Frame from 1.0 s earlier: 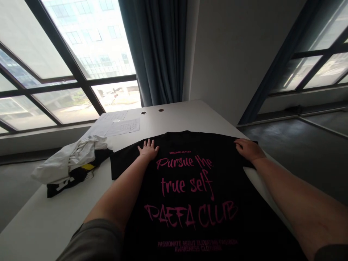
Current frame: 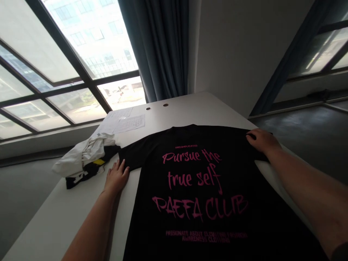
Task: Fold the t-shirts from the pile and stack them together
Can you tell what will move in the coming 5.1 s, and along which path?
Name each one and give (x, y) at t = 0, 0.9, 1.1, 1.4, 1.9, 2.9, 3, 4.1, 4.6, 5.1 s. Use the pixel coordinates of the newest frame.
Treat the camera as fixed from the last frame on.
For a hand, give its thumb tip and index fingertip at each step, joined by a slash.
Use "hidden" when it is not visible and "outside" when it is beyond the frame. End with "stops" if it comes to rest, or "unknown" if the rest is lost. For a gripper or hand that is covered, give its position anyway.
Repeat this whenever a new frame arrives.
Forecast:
black t-shirt with pink lettering: (196, 191) (196, 188) (198, 187) (197, 189) (197, 188) (195, 177) (196, 179) (195, 188) (200, 185) (193, 184)
right hand: (247, 136)/(246, 134) (248, 136)/(246, 136) (247, 136)/(246, 136) (249, 136)/(247, 135) (239, 133)/(237, 132) (142, 148)/(144, 140) (148, 147)/(150, 139) (209, 139)/(214, 133) (202, 131)/(206, 126) (151, 150)/(154, 142)

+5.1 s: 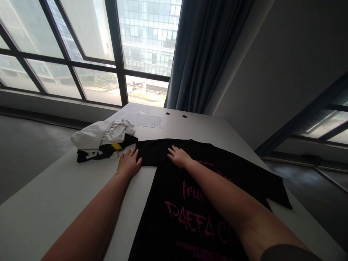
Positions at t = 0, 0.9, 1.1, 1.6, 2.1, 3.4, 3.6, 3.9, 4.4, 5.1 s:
black t-shirt with pink lettering: (203, 201) (206, 207) (204, 208) (202, 209) (204, 207) (202, 206) (200, 205) (200, 207) (199, 206) (201, 208)
left hand: (140, 158)/(138, 149) (140, 158)/(138, 149) (140, 157)/(138, 149) (140, 157)/(137, 149) (140, 157)/(137, 149) (163, 145)/(156, 139) (168, 143)/(160, 137) (179, 148)/(172, 141) (186, 150)/(179, 142) unknown
right hand: (168, 154)/(171, 146) (206, 149)/(210, 144) (242, 164)/(245, 159) (260, 174)/(262, 170) (224, 169)/(226, 162) (225, 170)/(225, 163) (226, 170)/(225, 163) (225, 170)/(225, 163) (226, 169)/(225, 162) (225, 169)/(222, 162)

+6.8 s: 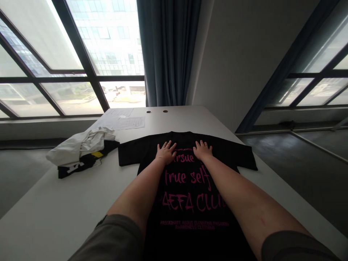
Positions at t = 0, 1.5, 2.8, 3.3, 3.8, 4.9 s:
left hand: (176, 152)/(175, 143) (130, 159)/(125, 153) (116, 149)/(124, 148) (144, 142)/(143, 134) (171, 149)/(167, 142) (148, 150)/(147, 145)
right hand: (195, 146)/(197, 141) (203, 152)/(206, 146) (207, 152)/(208, 148) (208, 152)/(208, 148) (209, 152)/(208, 147) (203, 153)/(206, 146)

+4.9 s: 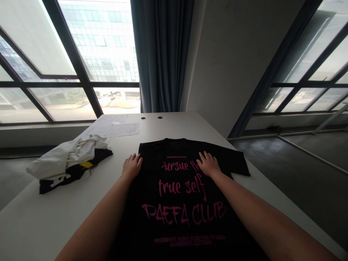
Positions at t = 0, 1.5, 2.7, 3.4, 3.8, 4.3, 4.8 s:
black t-shirt with pink lettering: (183, 199) (181, 200) (180, 197) (163, 189) (162, 187) (162, 189) (164, 190)
left hand: (141, 157)/(140, 153) (143, 171)/(144, 162) (145, 154)/(142, 151) (129, 149)/(125, 147) (142, 148)/(138, 144) (154, 148)/(153, 144) (140, 245)/(150, 221)
right hand: (197, 159)/(200, 152) (196, 158)/(199, 152) (194, 157)/(198, 151) (175, 147)/(179, 141) (175, 147)/(178, 141) (175, 147)/(178, 141) (187, 160)/(182, 159)

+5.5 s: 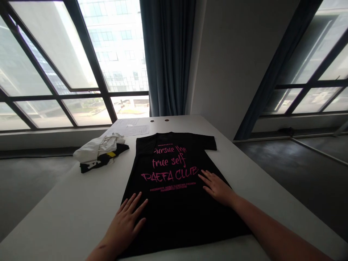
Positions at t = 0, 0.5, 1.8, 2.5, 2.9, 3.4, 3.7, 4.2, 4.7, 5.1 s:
black t-shirt with pink lettering: (171, 178) (170, 179) (172, 176) (177, 182) (176, 181) (176, 181) (175, 180) (176, 178) (175, 176) (172, 174)
left hand: (143, 218)/(148, 200) (132, 222)/(139, 205) (162, 182)/(164, 171) stops
right hand: (203, 187)/(197, 175) (205, 199)/(200, 184) (196, 151)/(198, 146) (203, 142)/(207, 139) (210, 143)/(215, 142) (212, 142)/(214, 141) (215, 140)/(221, 137) (208, 138)/(208, 136) (180, 149)/(180, 145) (181, 149)/(181, 144)

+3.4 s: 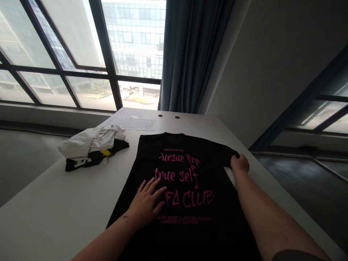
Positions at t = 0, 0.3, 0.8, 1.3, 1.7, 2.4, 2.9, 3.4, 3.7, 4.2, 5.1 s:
black t-shirt with pink lettering: (179, 194) (178, 193) (179, 192) (179, 192) (178, 193) (174, 192) (173, 191) (170, 190) (170, 191) (171, 193) (176, 193)
left hand: (163, 202)/(167, 188) (164, 202)/(167, 188) (163, 203)/(167, 188) (163, 204)/(167, 188) (164, 203)/(167, 188) (162, 145)/(159, 140) (165, 142)/(162, 137) (161, 140)/(158, 136) (162, 140)/(156, 135) (164, 140)/(161, 135) (162, 219)/(170, 199)
right hand: (234, 156)/(235, 156) (239, 156)/(247, 153) (231, 152)/(229, 149) (192, 159)/(191, 153) stops

